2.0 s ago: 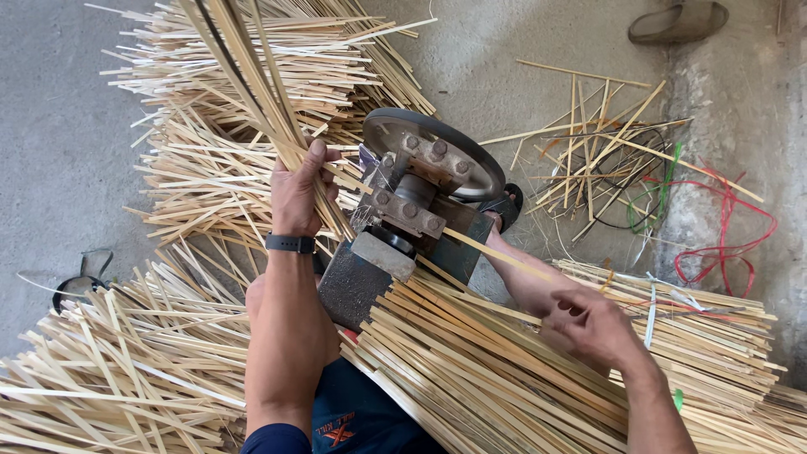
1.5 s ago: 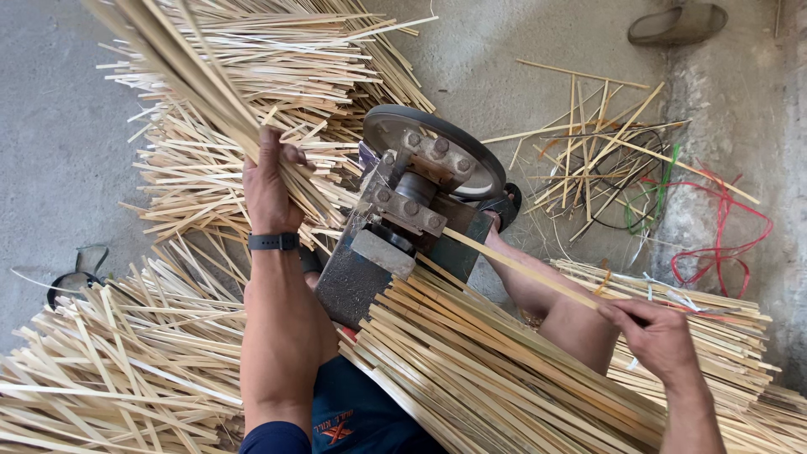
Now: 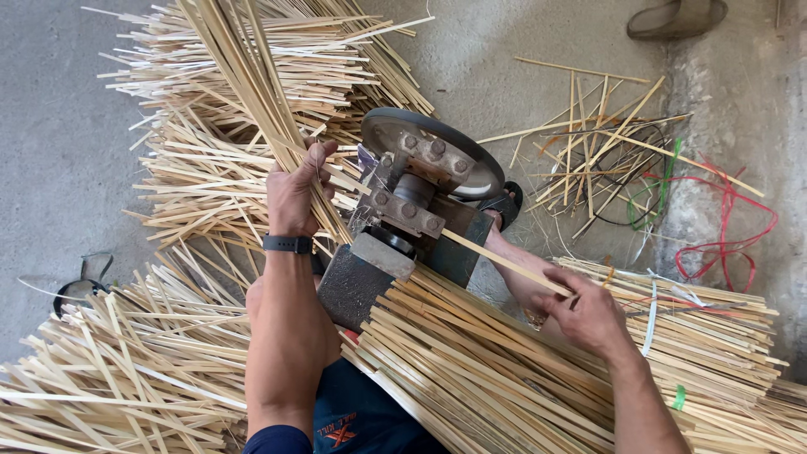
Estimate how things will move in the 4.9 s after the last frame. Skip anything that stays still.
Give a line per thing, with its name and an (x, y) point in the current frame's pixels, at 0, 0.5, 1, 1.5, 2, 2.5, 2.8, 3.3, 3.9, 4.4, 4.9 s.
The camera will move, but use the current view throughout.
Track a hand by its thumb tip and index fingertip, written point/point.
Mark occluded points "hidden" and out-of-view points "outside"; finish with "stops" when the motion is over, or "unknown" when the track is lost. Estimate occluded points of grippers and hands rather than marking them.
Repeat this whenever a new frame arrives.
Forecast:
thick bundle of bamboo strips: (262, 101) (251, 99) (213, 97) (243, 96) (222, 96) (234, 98) (202, 104) (240, 105) (232, 100) (233, 99) (252, 105)
bamboo strip: (460, 240) (212, 101) hidden hidden hidden hidden hidden hidden hidden hidden hidden
bamboo strip: hidden (555, 326) (472, 248) (202, 102) hidden hidden hidden hidden hidden hidden hidden
bamboo strip: hidden hidden hidden (552, 322) (503, 263) (200, 108) hidden hidden hidden hidden hidden
bamboo strip: hidden hidden hidden hidden hidden (554, 316) (196, 125) hidden hidden hidden hidden
bamboo strip: hidden hidden hidden hidden hidden hidden (569, 322) (479, 250) (216, 107) hidden hidden
bamboo strip: hidden hidden hidden hidden hidden hidden hidden hidden (567, 313) (502, 266) hidden
left hand: (317, 146)/(314, 140) (301, 139)/(303, 141) (278, 137)/(283, 146) (300, 140)/(298, 137) (289, 142)/(287, 145) (291, 138)/(292, 139) (266, 135)/(268, 141) (310, 147)/(291, 139) (279, 136)/(285, 138) (296, 142)/(285, 137) (317, 149)/(299, 137)
right hand: (533, 308)/(538, 284) (555, 330)/(551, 319) (528, 288)/(528, 269) (577, 330)/(574, 320) (556, 305)/(557, 284) (577, 336)/(574, 325) (583, 332)/(583, 320) (546, 306)/(555, 280) (578, 326)/(577, 313) (540, 305)/(546, 283) (561, 302)/(580, 292)

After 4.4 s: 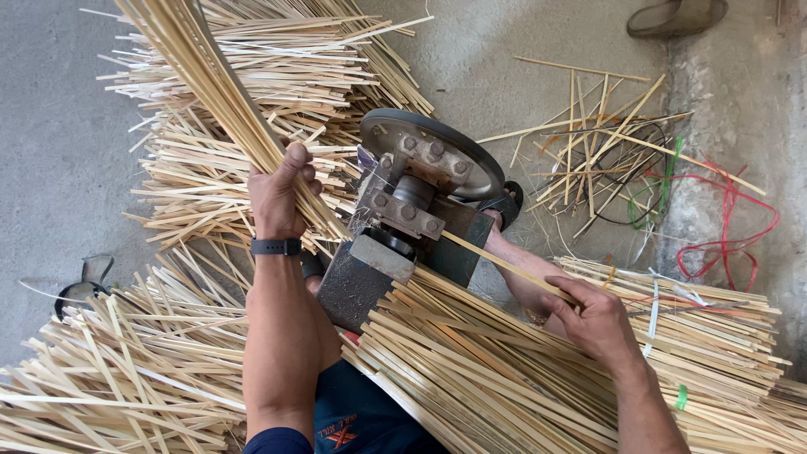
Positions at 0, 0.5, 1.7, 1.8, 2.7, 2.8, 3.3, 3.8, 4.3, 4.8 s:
thick bundle of bamboo strips: (232, 103) (250, 110) (249, 113) (257, 117) (213, 104) (228, 104) (230, 100) (209, 105) (216, 107) (242, 98)
bamboo strip: hidden hidden (507, 269) (486, 262) hidden hidden hidden hidden hidden hidden
bamboo strip: hidden hidden hidden hidden (543, 283) (505, 263) (205, 110) hidden hidden hidden
bamboo strip: hidden hidden hidden hidden hidden hidden (569, 310) (202, 122) hidden hidden
bamboo strip: hidden hidden hidden hidden hidden hidden hidden (574, 299) (447, 228) (244, 135)
left hand: (296, 145)/(284, 140) (316, 152)/(299, 139) (301, 153)/(294, 137) (311, 158)/(303, 142) (277, 140)/(281, 142) (291, 145)/(288, 139) (290, 140)/(288, 134) (275, 138)/(282, 143) (270, 143)/(271, 133) (297, 153)/(290, 140)
right hand: (543, 305)/(549, 282) (565, 301)/(584, 291) (555, 306)/(556, 291) (543, 302)/(547, 281) (572, 306)/(573, 288) (561, 307)/(566, 286) (585, 330)/(585, 316) (589, 319)/(594, 303) (596, 260)/(582, 257) (493, 264)/(488, 237)

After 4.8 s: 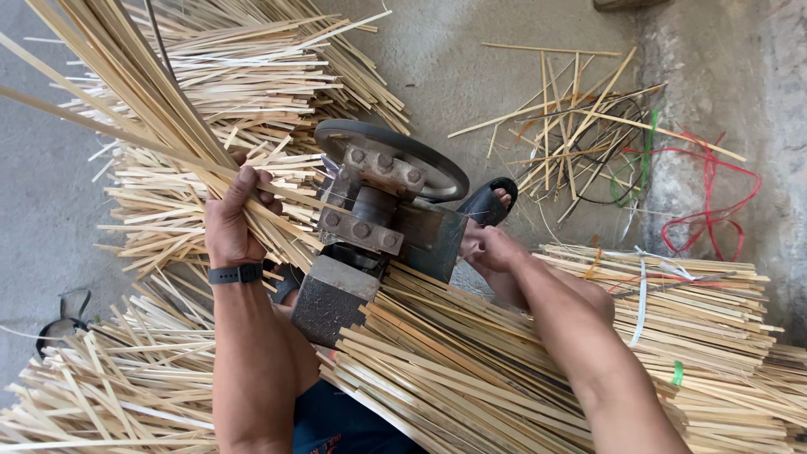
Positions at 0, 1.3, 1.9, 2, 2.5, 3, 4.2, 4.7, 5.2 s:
thick bundle of bamboo strips: (170, 124) (174, 135) (98, 191) (3, 253) outside outside hidden hidden hidden
thin bundle of bamboo strips: hidden hidden hidden hidden hidden hidden (221, 149) (205, 141) (240, 119)
bamboo strip: hidden (427, 243) (245, 200) hidden hidden hidden hidden hidden hidden
bamboo strip: hidden hidden hidden hidden hidden hidden (516, 298) (527, 277) (312, 191)
left hand: (249, 171)/(242, 157) (271, 176)/(256, 163) (209, 181)/(221, 181) (128, 223)/(150, 223) outside outside (255, 157)/(267, 144) (238, 166)/(249, 161) (279, 162)/(295, 166)
right hand: (475, 259)/(468, 232) (448, 256)/(451, 246) (519, 312)/(518, 297) (506, 307)/(501, 292) (459, 306)/(456, 293) (475, 284)/(474, 273) (538, 315)/(533, 305) (541, 296)/(546, 280) (536, 316)/(535, 308)

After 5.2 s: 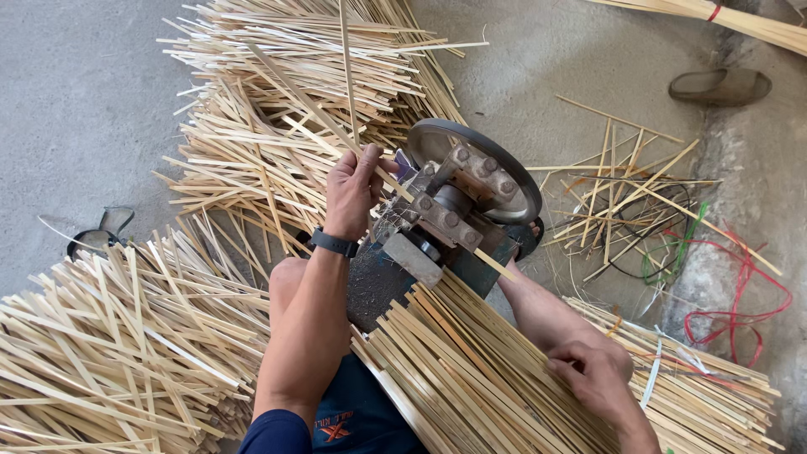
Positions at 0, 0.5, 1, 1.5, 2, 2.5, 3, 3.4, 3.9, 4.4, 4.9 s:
thin bundle of bamboo strips: (351, 101) (299, 111) (335, 122) (328, 120) (329, 121) (311, 109) (320, 116) (315, 109) (321, 115) (331, 116) (289, 110)
bamboo strip: hidden hidden (502, 268) (295, 110) hidden hidden hidden hidden hidden hidden hidden
bamboo strip: hidden hidden hidden (543, 346) (499, 273) (286, 106) hidden hidden hidden hidden hidden
bamboo strip: hidden hidden hidden hidden hidden (563, 345) (493, 269) (288, 103) hidden hidden hidden
bamboo strip: hidden hidden hidden hidden hidden hidden hidden (571, 337) (506, 276) (300, 101) hidden
left hand: (372, 147)/(382, 155) (321, 136)/(342, 142) (376, 148)/(376, 149) (346, 138)/(363, 149) (365, 148)/(372, 151) (341, 139)/(357, 150) (357, 146)/(364, 155) (349, 140)/(365, 155) (351, 140)/(359, 150) (362, 143)/(372, 157) (318, 139)/(336, 149)
right hand: (557, 359)/(556, 352) (582, 332)/(579, 323) (554, 318)/(561, 299) (561, 364)/(557, 355) (546, 329)/(555, 306) (577, 359)/(574, 347) (544, 334)/(553, 314) (572, 350)/(572, 336) (558, 319)/(556, 302) (553, 365)/(552, 357) (598, 363)/(595, 348)

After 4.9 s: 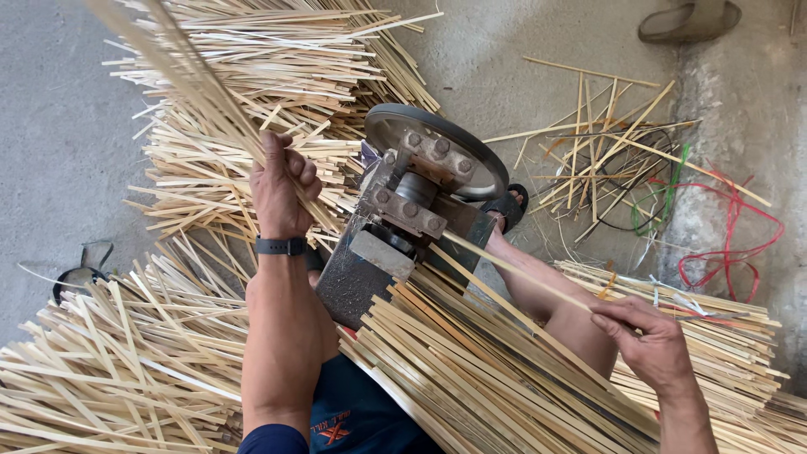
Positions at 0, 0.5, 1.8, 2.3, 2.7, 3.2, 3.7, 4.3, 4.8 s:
thin bundle of bamboo strips: (227, 111) (275, 107) (233, 100) (268, 101) (274, 100) (224, 102) (230, 106) (279, 103) (213, 107)
bamboo strip: (567, 299) (447, 231) hidden hidden hidden hidden hidden hidden hidden
bamboo strip: hidden hidden (543, 305) (505, 263) (224, 96) hidden hidden hidden hidden
bamboo strip: hidden hidden hidden hidden hidden hidden (556, 319) (447, 230) hidden
left hand: (265, 137)/(288, 145) (317, 137)/(326, 143) (275, 135)/(295, 143) (313, 140)/(318, 147) (314, 135)/(324, 144) (271, 129)/(289, 132) (274, 133)/(290, 136) (323, 138)/(329, 141) (262, 133)/(286, 138)
right hand: (589, 321)/(585, 307) (542, 320)/(550, 302) (565, 323)/(560, 310) (540, 292)/(539, 276) (543, 351)/(540, 345) (561, 343)/(558, 321) (583, 329)/(583, 314) (545, 321)/(559, 297) (577, 306)/(577, 293)

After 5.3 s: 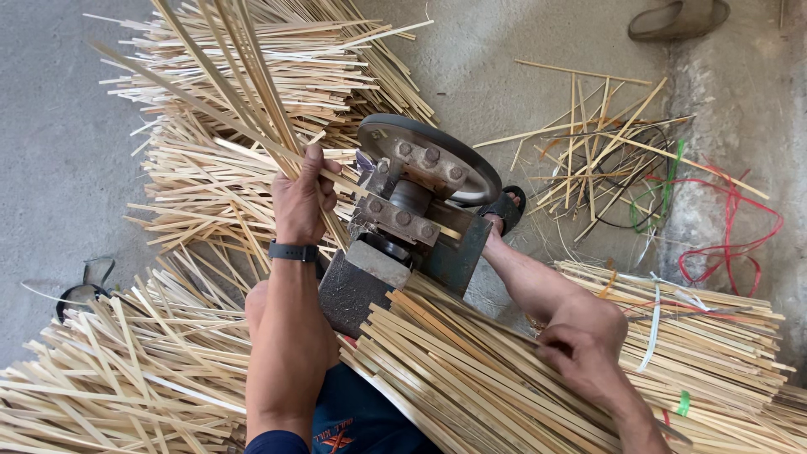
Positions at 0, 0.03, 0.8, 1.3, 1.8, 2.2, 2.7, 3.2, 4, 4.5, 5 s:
thin bundle of bamboo strips: (269, 120) (269, 120) (264, 117) (209, 117) (269, 122) (230, 124) (264, 121) (235, 123) (261, 119) (253, 117) (228, 121)
bamboo strip: (284, 151) (246, 131) hidden hidden hidden hidden hidden hidden hidden hidden hidden
dark bamboo strip: hidden hidden (359, 197) (177, 121) hidden hidden hidden hidden hidden hidden hidden
dark bamboo strip: hidden hidden (542, 340) (575, 300) (294, 161) hidden hidden hidden hidden hidden hidden
bamboo strip: hidden hidden hidden hidden hidden (560, 296) (357, 195) (186, 129) hidden hidden hidden
bamboo strip: hidden hidden hidden hidden hidden hidden hidden (541, 319) (521, 275) (221, 127) hidden
bamboo strip: hidden hidden hidden hidden hidden hidden hidden hidden hidden (576, 313) (477, 252)
left hand: (310, 146)/(318, 155) (308, 146)/(316, 156) (311, 150)/(315, 152) (262, 151)/(280, 153) (319, 152)/(321, 154) (278, 149)/(289, 157) (308, 150)/(304, 151) (278, 149)/(282, 151) (315, 156)/(305, 147) (296, 151)/(297, 153) (285, 150)/(284, 152)
right hand: (542, 351)/(538, 340) (546, 349)/(543, 339) (544, 332)/(547, 317) (569, 300)/(563, 289) (526, 349)/(526, 337) (570, 310)/(568, 295) (528, 337)/(532, 323) (562, 326)/(561, 317) (521, 286)/(522, 268) (568, 320)/(567, 302) (502, 286)/(507, 260)

